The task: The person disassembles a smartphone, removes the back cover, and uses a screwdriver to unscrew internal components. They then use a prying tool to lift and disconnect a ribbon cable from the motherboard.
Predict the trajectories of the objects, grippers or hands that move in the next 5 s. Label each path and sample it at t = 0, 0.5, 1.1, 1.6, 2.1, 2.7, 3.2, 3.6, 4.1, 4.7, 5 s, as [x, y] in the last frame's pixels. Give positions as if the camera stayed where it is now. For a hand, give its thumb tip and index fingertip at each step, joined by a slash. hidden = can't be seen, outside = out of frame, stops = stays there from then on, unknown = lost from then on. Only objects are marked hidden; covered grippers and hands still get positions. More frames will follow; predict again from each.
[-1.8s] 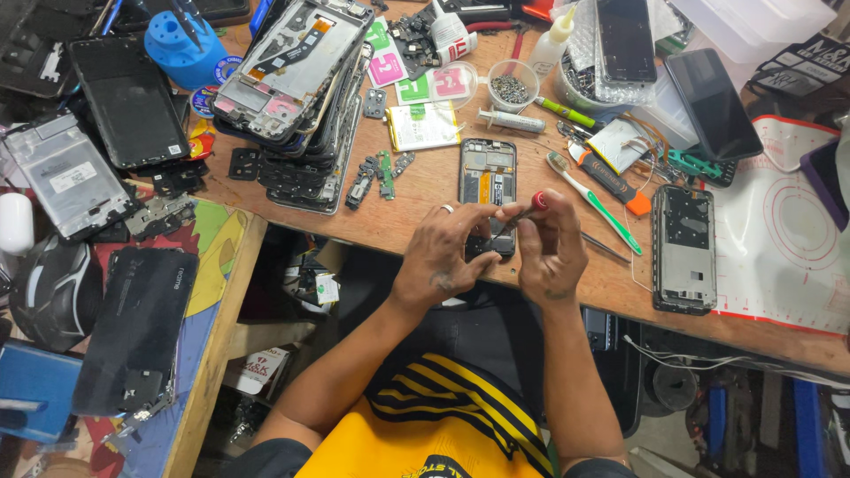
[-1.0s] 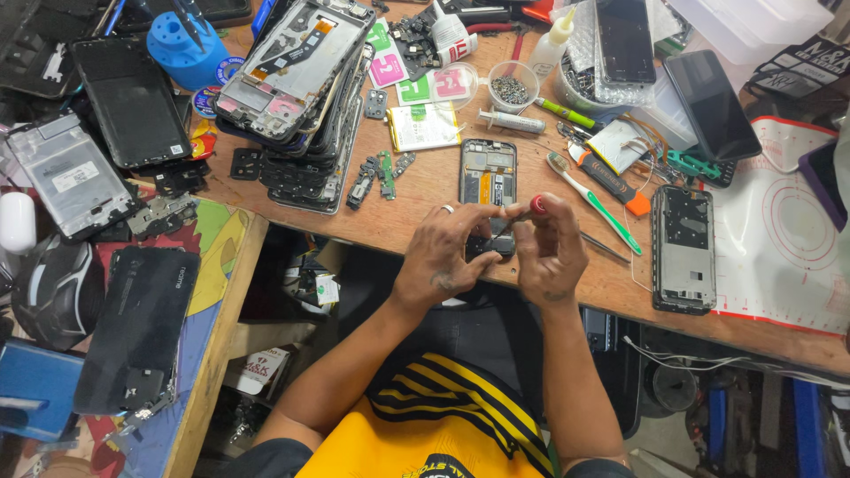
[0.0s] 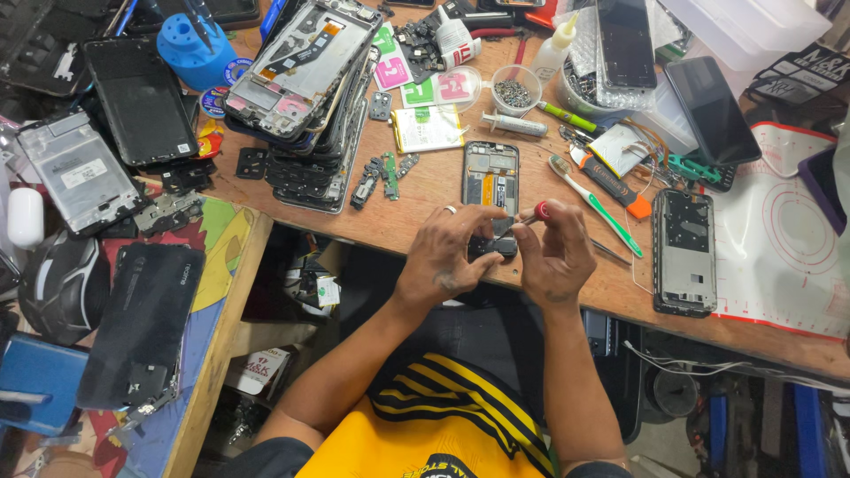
red-capped precision screwdriver: [529, 219] [536, 213] [568, 216] [565, 212] [557, 211] [529, 221] [525, 228] stops
left hand: [503, 264]/[503, 214] [501, 262]/[502, 212] [503, 236]/[500, 232] [523, 91]/[521, 90] [509, 127]/[523, 115] [485, 263]/[484, 233] [484, 260]/[483, 238] stops
right hand: [514, 232]/[544, 201] [519, 227]/[564, 194] [549, 225]/[616, 201] [543, 221]/[607, 197] [535, 223]/[593, 193] [514, 233]/[552, 204] [508, 240]/[542, 216] [509, 240]/[533, 211] [507, 240]/[529, 213] [499, 253]/[534, 225] [514, 241]/[535, 213]

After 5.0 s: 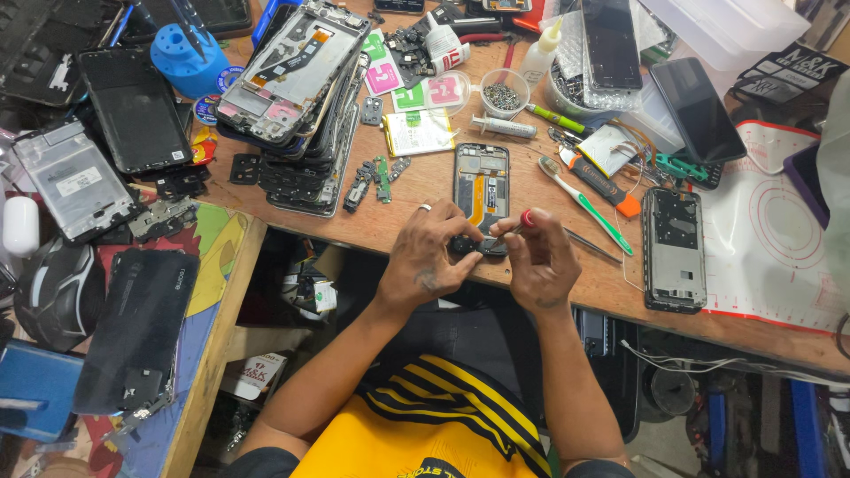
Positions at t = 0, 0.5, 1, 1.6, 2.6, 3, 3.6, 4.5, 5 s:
red-capped precision screwdriver: [517, 227] [516, 227] [518, 235] [523, 229] [521, 229] [525, 224] [529, 225] [552, 215] [550, 215]
left hand: [479, 259]/[475, 239] [478, 258]/[474, 238] [478, 259]/[474, 238] [478, 257]/[475, 239] [482, 259]/[475, 238] [482, 259]/[477, 238] [491, 258]/[488, 242] [509, 84]/[516, 82] [489, 175]/[491, 172]
right hand: [506, 239]/[526, 211] [506, 245]/[528, 217] [501, 248]/[532, 221] [509, 237]/[534, 211] [506, 238]/[533, 213] [510, 235]/[542, 206] [521, 235]/[563, 205] [538, 224]/[587, 198] [540, 222]/[590, 197]

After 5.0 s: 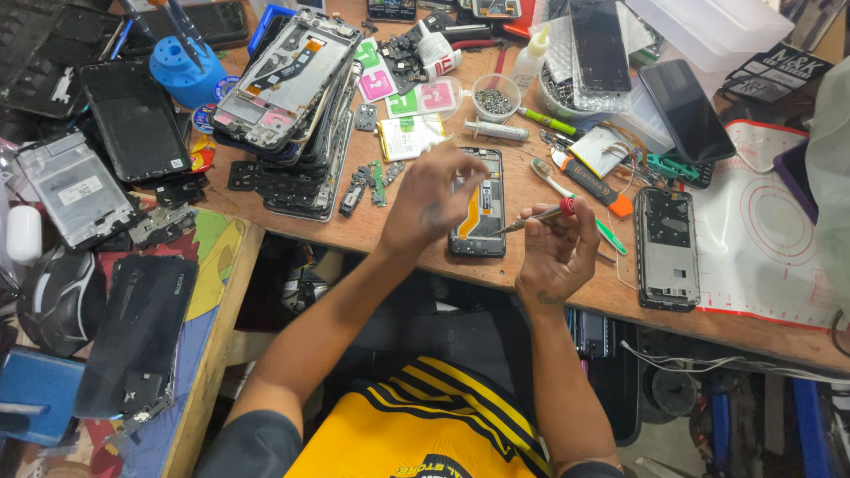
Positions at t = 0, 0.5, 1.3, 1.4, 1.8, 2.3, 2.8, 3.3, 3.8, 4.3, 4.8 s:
red-capped precision screwdriver: [541, 216] [532, 218] [509, 225] [509, 224] [489, 233] [490, 228] [489, 232] [492, 226] [491, 223] [493, 220] [489, 225]
left hand: [480, 178]/[482, 175] [474, 262]/[465, 226] [477, 266]/[462, 236] stops
right hand: [531, 224]/[579, 198] [524, 224]/[570, 200] [500, 234]/[534, 207] [500, 233]/[532, 208] [472, 242]/[504, 219] [481, 239]/[498, 210] [476, 243]/[496, 216] [473, 245]/[504, 207] [484, 235]/[500, 204] [487, 232]/[505, 201] [482, 237]/[499, 211]

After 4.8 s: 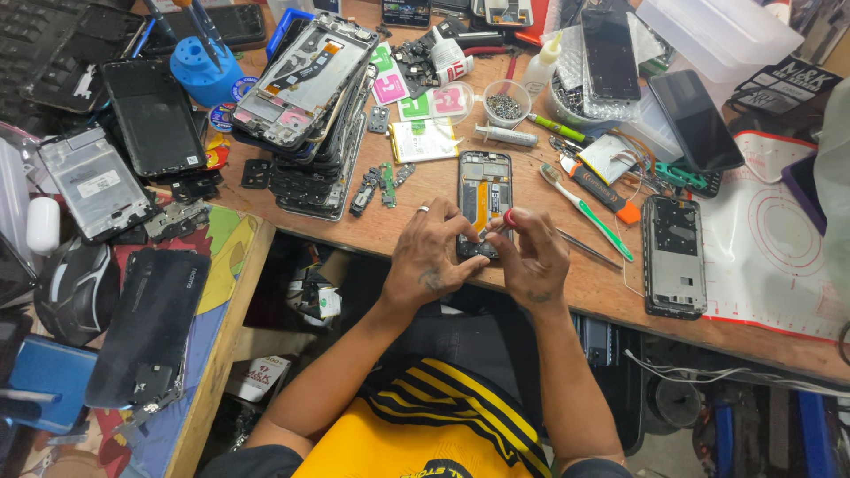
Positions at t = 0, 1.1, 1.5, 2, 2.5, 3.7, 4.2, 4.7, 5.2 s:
red-capped precision screwdriver: [498, 227] [504, 222] [502, 228] [504, 221] [505, 228] [522, 219] [547, 214] [551, 213] [537, 215]
left hand: [486, 266]/[472, 238] [485, 266]/[470, 238] [485, 265]/[470, 239] [486, 267]/[478, 239] [482, 257]/[479, 241] [485, 259]/[475, 238] [487, 195]/[486, 191] [517, 99]/[513, 97] [491, 191]/[495, 183]
right hand: [490, 239]/[508, 213] [498, 235]/[519, 205] [493, 240]/[511, 214] [502, 233]/[521, 203] [490, 242]/[523, 215] [506, 233]/[557, 198] [526, 224]/[593, 196] [526, 224]/[589, 194] [517, 229]/[581, 196]

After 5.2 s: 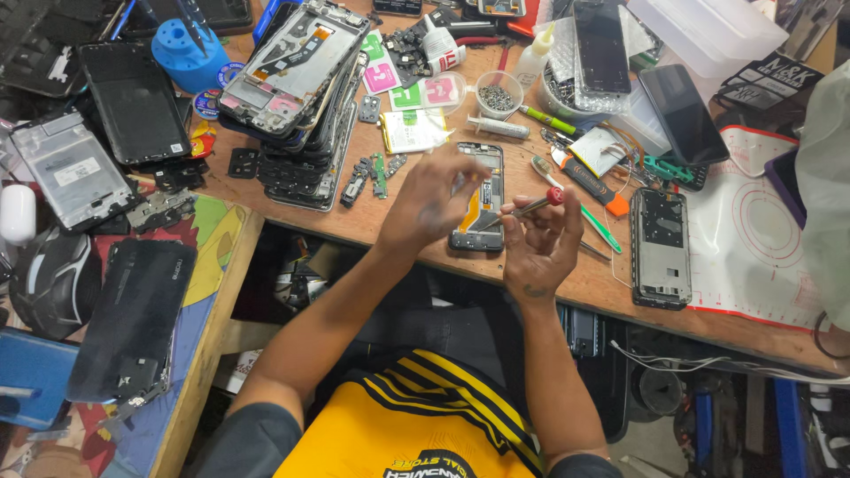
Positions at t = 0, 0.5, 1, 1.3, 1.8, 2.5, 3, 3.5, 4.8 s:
red-capped precision screwdriver: [527, 208] [497, 219] [489, 225] [487, 225] [489, 222] [485, 231] [487, 235] [493, 230] [493, 219]
left hand: [482, 184]/[486, 176] [460, 259]/[456, 233] stops
right hand: [508, 223]/[571, 190] [481, 234]/[522, 198] [472, 238]/[505, 210] [476, 239]/[497, 209] [478, 237]/[502, 207] [469, 248]/[501, 219] [472, 243]/[501, 218] [479, 240]/[507, 214] [482, 238]/[513, 203]

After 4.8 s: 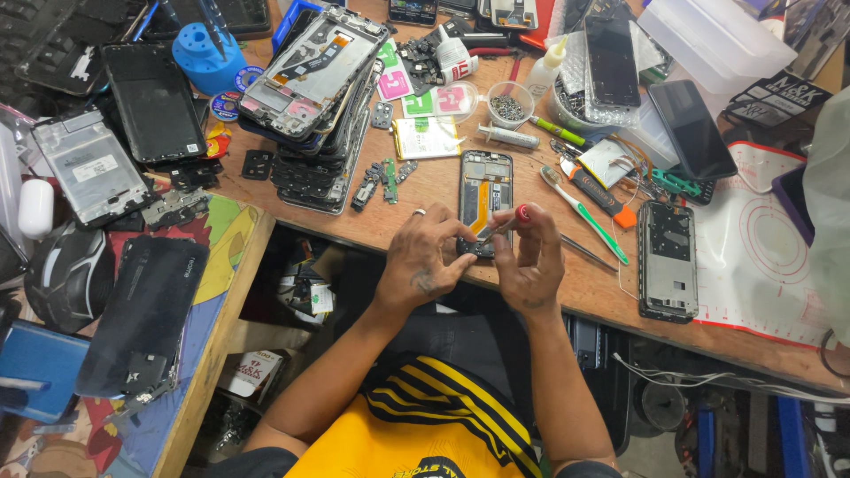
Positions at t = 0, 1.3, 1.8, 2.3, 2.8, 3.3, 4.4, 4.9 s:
red-capped precision screwdriver: [506, 224] [531, 223] [546, 215] [545, 215] [520, 225] [512, 226] stops
left hand: [473, 260]/[470, 240] [483, 250]/[478, 242] [512, 102]/[507, 99] [515, 101]/[504, 100] [473, 252]/[481, 232] [477, 260]/[477, 238] stops
right hand: [494, 242]/[527, 208] [513, 236]/[564, 205] [524, 228]/[585, 201] [524, 228]/[583, 200] [504, 236]/[548, 204] [497, 239]/[534, 207] [495, 242]/[522, 217] [496, 242]/[526, 219]

